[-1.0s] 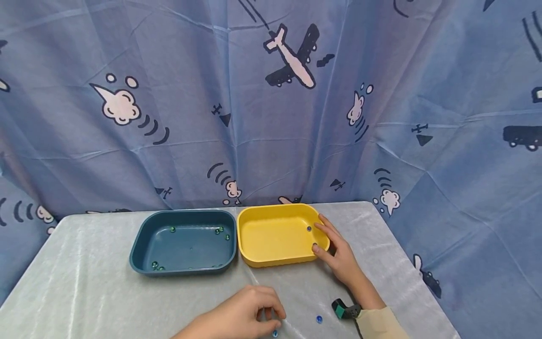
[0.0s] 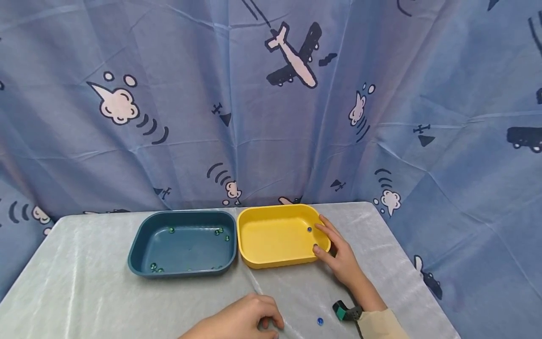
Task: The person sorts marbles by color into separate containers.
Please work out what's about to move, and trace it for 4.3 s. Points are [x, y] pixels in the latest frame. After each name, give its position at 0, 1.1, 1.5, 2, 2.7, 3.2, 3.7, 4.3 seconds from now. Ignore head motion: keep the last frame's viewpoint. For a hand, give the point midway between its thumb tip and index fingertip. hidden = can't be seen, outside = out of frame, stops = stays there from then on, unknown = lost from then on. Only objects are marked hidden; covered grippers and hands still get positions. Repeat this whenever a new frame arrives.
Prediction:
light blue glass marble: hidden [275, 335] hidden hidden [279, 311] [285, 284] hidden hidden
left hand: [291, 329] [290, 336] [290, 335] [291, 331] [290, 311] [296, 285] [291, 258] [283, 250]

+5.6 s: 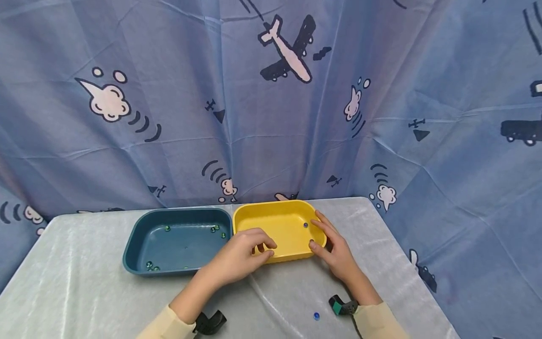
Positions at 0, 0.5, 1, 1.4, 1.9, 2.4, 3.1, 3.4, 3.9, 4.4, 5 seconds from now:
dark blue glass marble: [317, 315] [317, 315] [317, 315] [317, 315] [317, 315] [316, 315] [314, 316] [314, 317] [314, 302] [304, 278] [277, 244]
left hand: [284, 251] [304, 275] [314, 293] [329, 306] [335, 316] [331, 322] [325, 320] [326, 320] [327, 305] [318, 281] [290, 246]

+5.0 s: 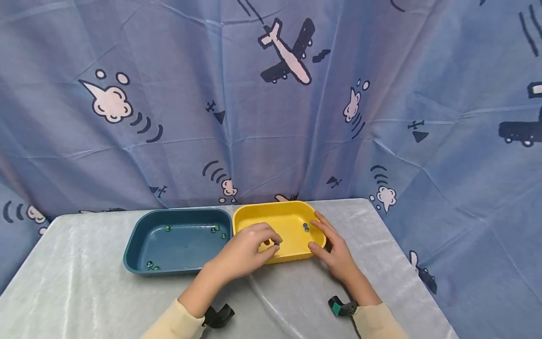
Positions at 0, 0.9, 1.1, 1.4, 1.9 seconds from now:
dark blue glass marble: [277, 244] [272, 252] [271, 254] hidden hidden
left hand: [290, 246] [282, 240] [281, 239] [278, 236] [265, 220]

